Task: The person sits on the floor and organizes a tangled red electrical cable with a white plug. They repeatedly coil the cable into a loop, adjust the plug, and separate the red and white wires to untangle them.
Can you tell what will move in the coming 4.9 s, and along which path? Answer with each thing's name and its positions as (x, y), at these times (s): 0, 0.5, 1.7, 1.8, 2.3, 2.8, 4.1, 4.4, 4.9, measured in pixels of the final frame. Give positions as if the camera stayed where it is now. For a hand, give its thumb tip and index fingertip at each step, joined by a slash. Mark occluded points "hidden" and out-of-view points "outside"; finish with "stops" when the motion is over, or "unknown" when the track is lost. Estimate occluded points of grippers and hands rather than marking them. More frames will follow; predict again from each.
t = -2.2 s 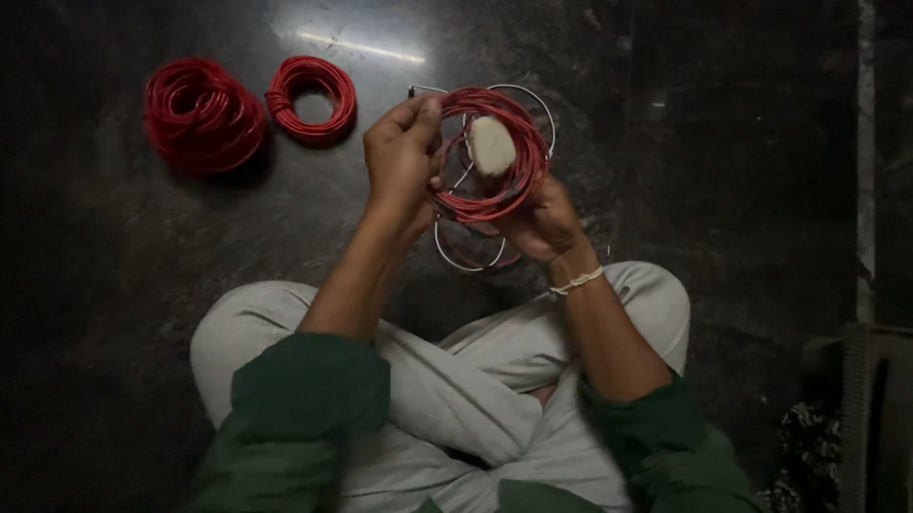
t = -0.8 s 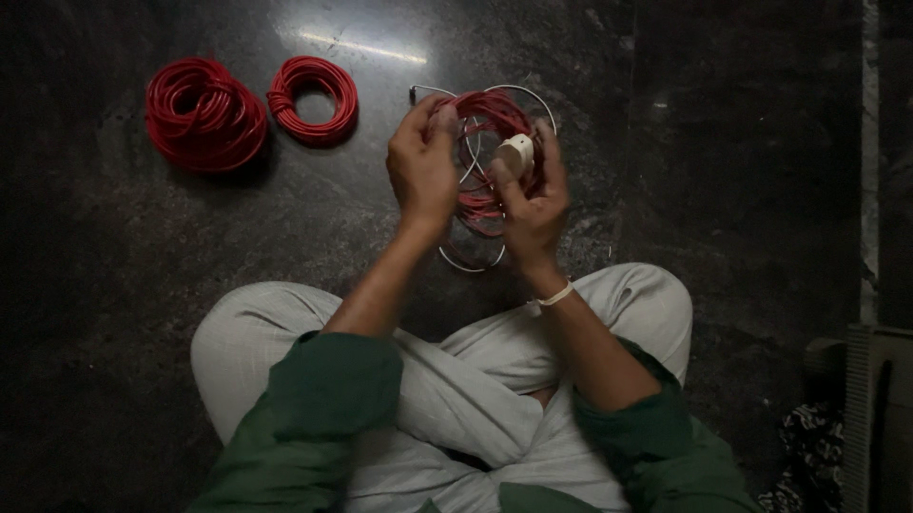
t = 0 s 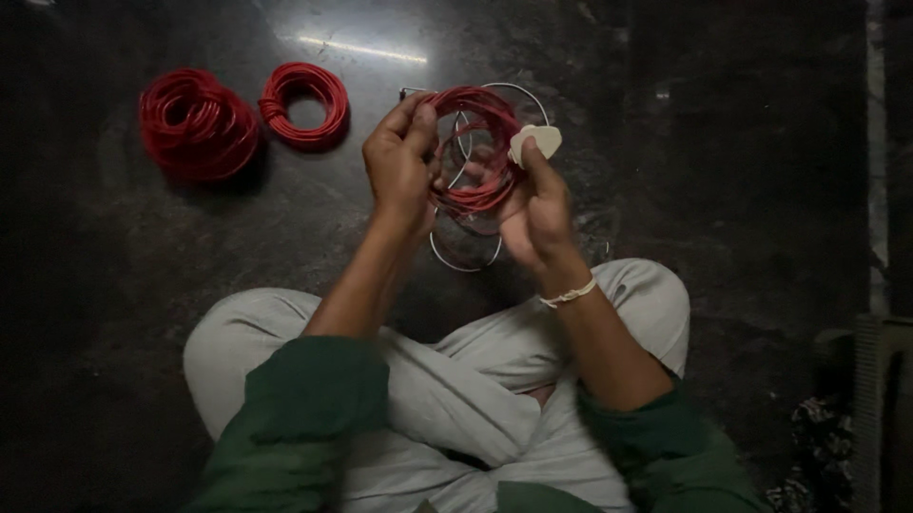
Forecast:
red cable with white plug: (475, 148) (471, 159) (420, 138) (421, 139) (380, 121) (400, 131) (406, 170) (437, 186) (433, 189)
thin white cable: (464, 171) (464, 171) (464, 171) (464, 171) (464, 171) (464, 171) (528, 151) (530, 149) (554, 107)
left hand: (426, 105)/(440, 93) (439, 109)/(440, 88) (374, 85)/(402, 92) (380, 88)/(406, 94) (320, 71)/(353, 72) (347, 83)/(364, 83) (388, 108)/(407, 115) (431, 128)/(440, 140) (429, 140)/(434, 155)
right hand: (536, 144)/(504, 133) (525, 148)/(503, 145) (550, 128)/(539, 118) (531, 139)/(527, 123) (490, 184)/(500, 157) (495, 144)/(499, 116) (547, 92)/(542, 94) (525, 109)/(524, 87) (497, 155)/(490, 126)

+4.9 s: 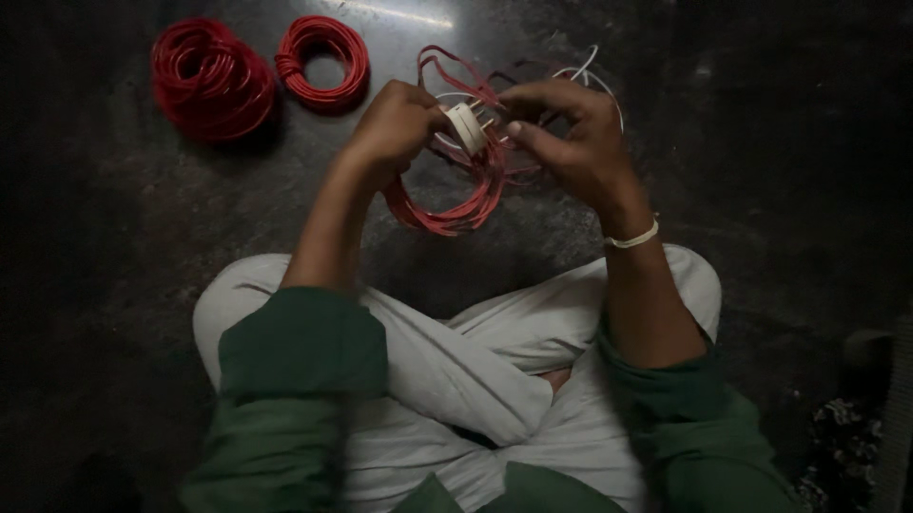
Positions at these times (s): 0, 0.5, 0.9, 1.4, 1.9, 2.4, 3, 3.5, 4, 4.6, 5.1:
red cable with white plug: (445, 164) (456, 149) (469, 148) (494, 141) (543, 103) (555, 87) (566, 73) (568, 79) (578, 90) (573, 161) (544, 129)
thin white cable: (571, 80) (488, 173) (579, 114) (520, 166) (561, 165) stops
left hand: (443, 115)/(447, 131) (445, 94)/(459, 106) (458, 85)/(471, 108) (486, 82)/(489, 106) (464, 91)/(475, 96) (458, 99)/(465, 97) (457, 111)/(467, 111) (521, 191)/(495, 164) (519, 102)/(496, 110) (656, 45)/(611, 19) (560, 32)/(539, 11)
right hand: (510, 127)/(503, 96) (491, 124)/(503, 100) (469, 156)/(492, 59) (500, 121)/(513, 69) (554, 63)/(580, 35) (586, 41)/(611, 20) (600, 21)/outside (588, 30)/outside (582, 42)/(602, 14) (554, 97)/(554, 67) (545, 96)/(540, 52)

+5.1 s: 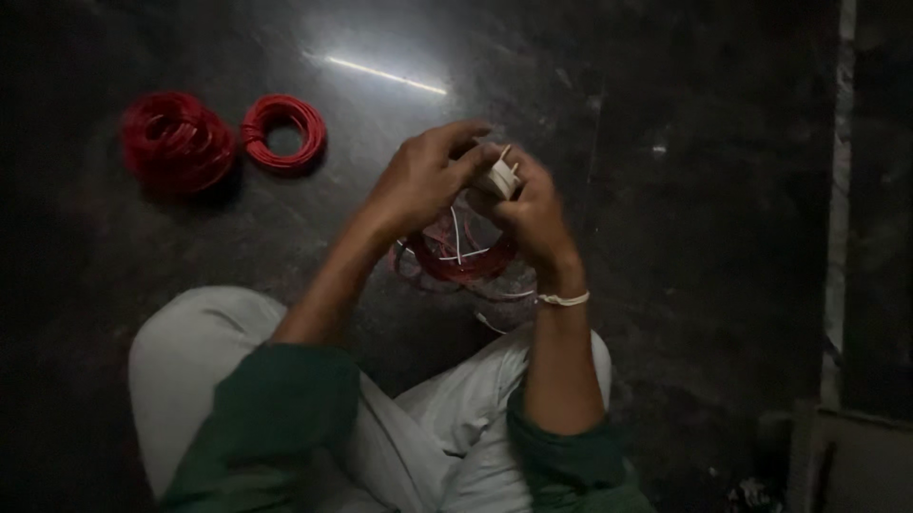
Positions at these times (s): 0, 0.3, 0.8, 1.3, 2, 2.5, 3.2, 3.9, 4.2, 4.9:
red cable with white plug: (468, 228) (496, 204) (491, 215) (485, 219) (485, 221) (478, 222) (478, 198) (589, 185) (606, 190) (566, 182)
left hand: (488, 154)/(479, 129) (475, 161)/(461, 138) (495, 182)/(486, 155) (487, 170)/(485, 165) (484, 200)/(485, 161) (509, 186)/(482, 170) (481, 143)/(479, 150) (465, 146)/(460, 120) (540, 218)/(519, 133) (481, 161)/(501, 105)
right hand: (473, 200)/(474, 162) (508, 173)/(512, 144) (504, 188)/(508, 154) (495, 185)/(500, 155) (505, 172)/(503, 152) (490, 195)/(495, 147) (516, 187)/(505, 163) (644, 149)/(612, 146) (652, 150)/(619, 148) (614, 149)/(581, 137)

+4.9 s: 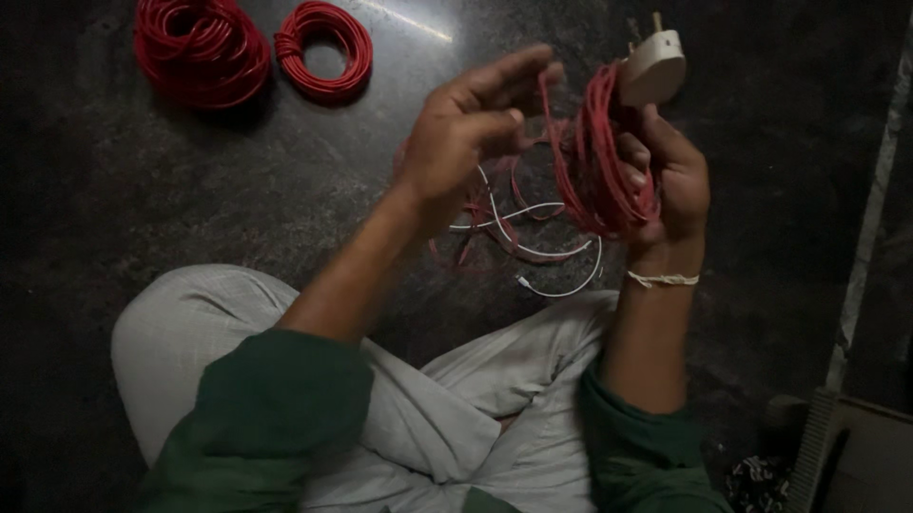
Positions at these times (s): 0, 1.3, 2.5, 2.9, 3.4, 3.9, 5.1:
red cable with white plug: (608, 147) (529, 209) (547, 205) (559, 198) (552, 201) (536, 195) (505, 172)
left hand: (513, 122)/(540, 53) (520, 141)/(527, 110) (510, 190)/(529, 119) (498, 188)/(529, 118) (485, 182)/(518, 123) (534, 188)/(517, 119) (517, 143)/(508, 101)
right hand: (663, 108)/(625, 94) (539, 156)/(531, 169) (562, 157)/(538, 154) (581, 150)/(553, 148) (574, 153)/(547, 147) (556, 147)/(526, 140) (517, 135)/(527, 118)

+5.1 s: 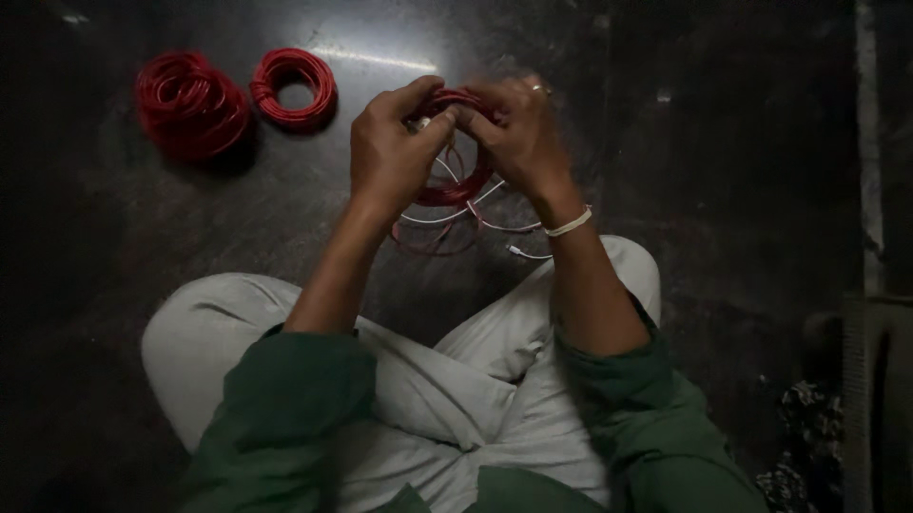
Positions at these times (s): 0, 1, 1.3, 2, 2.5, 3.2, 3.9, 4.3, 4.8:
red cable with white plug: (451, 147) (463, 139) (492, 142) (510, 123) (492, 93) (502, 105) (496, 106) (490, 98) (463, 83)
left hand: (450, 116)/(435, 79) (468, 110)/(445, 71) (495, 118)/(474, 78) (515, 101)/(499, 56) (489, 64)/(475, 24) (517, 70)/(503, 39) (524, 40)/(504, 66) (511, 31)/(498, 55) (463, 12)/(472, 31)
right hand: (454, 110)/(461, 92) (483, 106)/(480, 96) (510, 107)/(515, 87) (536, 90)/(539, 69) (526, 77)/(523, 50) (546, 79)/(545, 58) (532, 63)/(527, 39) (524, 70)/(519, 46) (521, 59)/(505, 43)

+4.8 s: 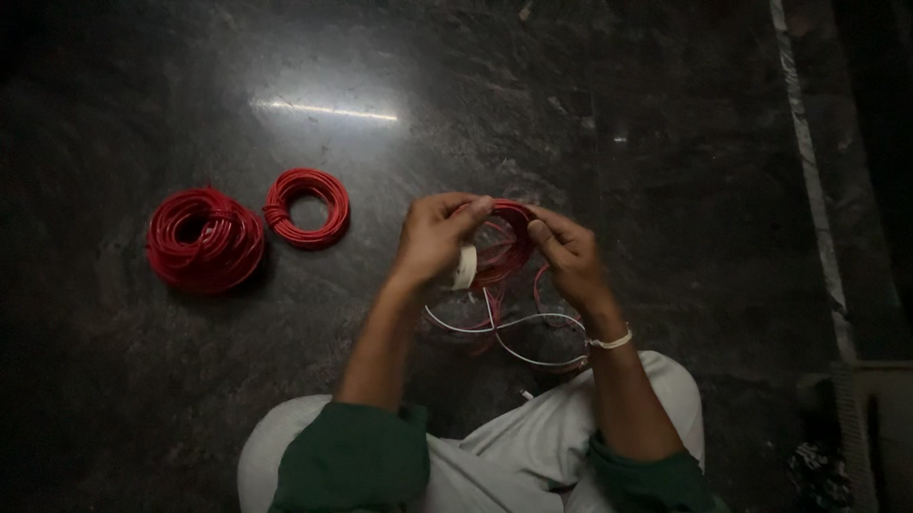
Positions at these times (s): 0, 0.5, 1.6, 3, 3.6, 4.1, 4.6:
red cable with white plug: (488, 245) (491, 255) (461, 205) (450, 223) (465, 231) (471, 232) (475, 243)
thin white cable: (496, 328) (496, 328) (496, 328) (540, 215) (539, 268) stops
left hand: (487, 201)/(493, 207) (465, 202)/(472, 216) (418, 157)/(432, 174) (402, 170)/(427, 174) (428, 180)/(445, 186) (427, 181)/(438, 201) (446, 194)/(450, 214)
right hand: (533, 225)/(518, 208) (533, 218)/(517, 221) (584, 198)/(575, 184) (533, 228)/(570, 168) (549, 212)/(539, 197) (513, 229)/(523, 188) (517, 231)/(515, 196)

